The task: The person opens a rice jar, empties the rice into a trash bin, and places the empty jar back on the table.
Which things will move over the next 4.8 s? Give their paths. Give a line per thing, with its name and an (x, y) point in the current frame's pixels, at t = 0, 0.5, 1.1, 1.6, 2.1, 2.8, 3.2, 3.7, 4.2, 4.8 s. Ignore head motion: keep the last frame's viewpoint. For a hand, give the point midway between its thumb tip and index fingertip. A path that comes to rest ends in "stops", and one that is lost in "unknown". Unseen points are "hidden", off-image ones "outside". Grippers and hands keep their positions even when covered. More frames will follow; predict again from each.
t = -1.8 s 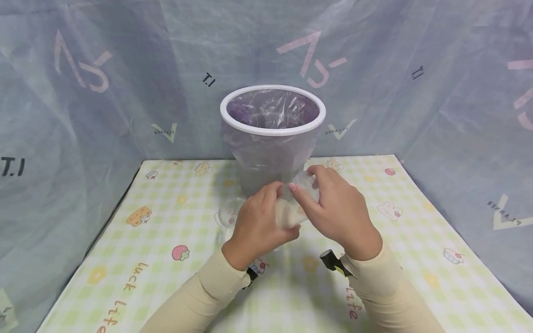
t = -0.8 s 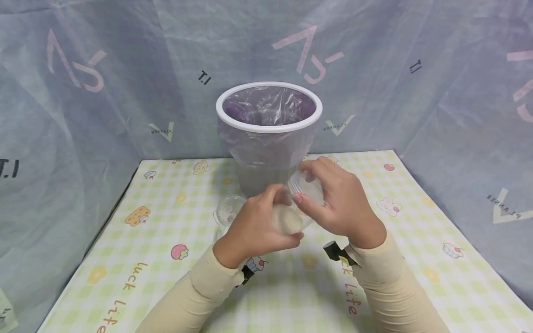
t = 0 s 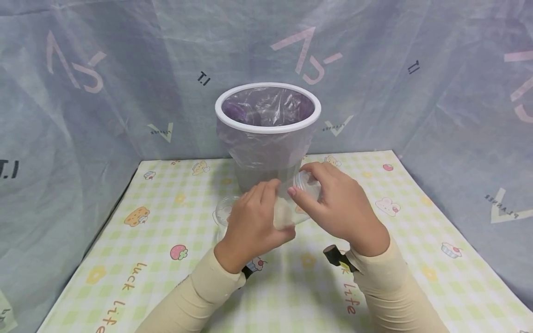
clear plastic rice jar: (291, 203) (297, 215) (291, 205) (294, 215) (290, 204) (294, 213) (289, 202) (282, 192) (278, 188) (274, 183)
clear plastic jar lid: (307, 185) (313, 193) (311, 187) (310, 191) (309, 187) (313, 190) (313, 183) (315, 177) (318, 179) (310, 192)
left hand: (286, 207) (300, 223) (286, 208) (295, 222) (283, 205) (295, 221) (288, 210) (281, 200) (276, 194) (272, 188)
right hand: (296, 181) (300, 191) (300, 181) (296, 188) (297, 179) (300, 185) (304, 178) (307, 172) (310, 171) (300, 188)

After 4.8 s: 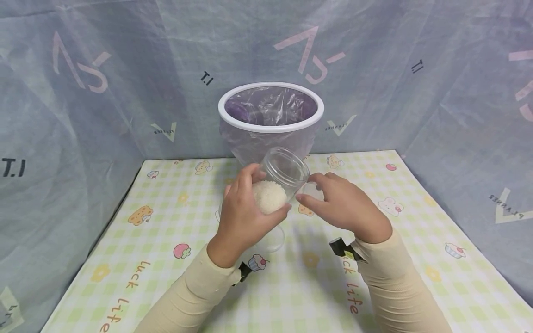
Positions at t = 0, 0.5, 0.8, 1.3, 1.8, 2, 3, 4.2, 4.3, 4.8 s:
clear plastic jar lid: (312, 191) (306, 202) (303, 207) (301, 214) (302, 218) (302, 220) (302, 225) stops
right hand: (303, 188) (295, 197) (291, 206) (294, 217) (296, 221) (295, 223) (294, 229) (300, 169) (303, 161) (321, 113)

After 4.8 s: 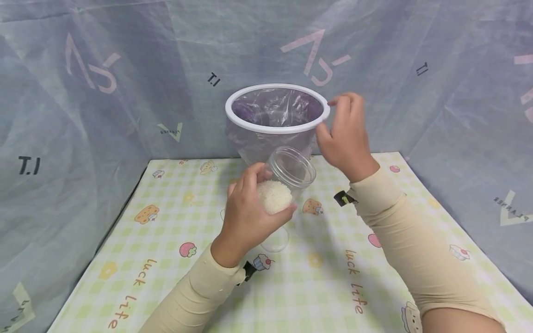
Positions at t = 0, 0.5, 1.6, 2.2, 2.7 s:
clear plastic rice jar: (283, 181) (284, 182) (271, 172) (261, 156) (254, 149)
left hand: (281, 187) (282, 188) (270, 179) (258, 162) (251, 156)
right hand: (328, 114) (311, 90) (308, 105) (310, 102) (311, 101)

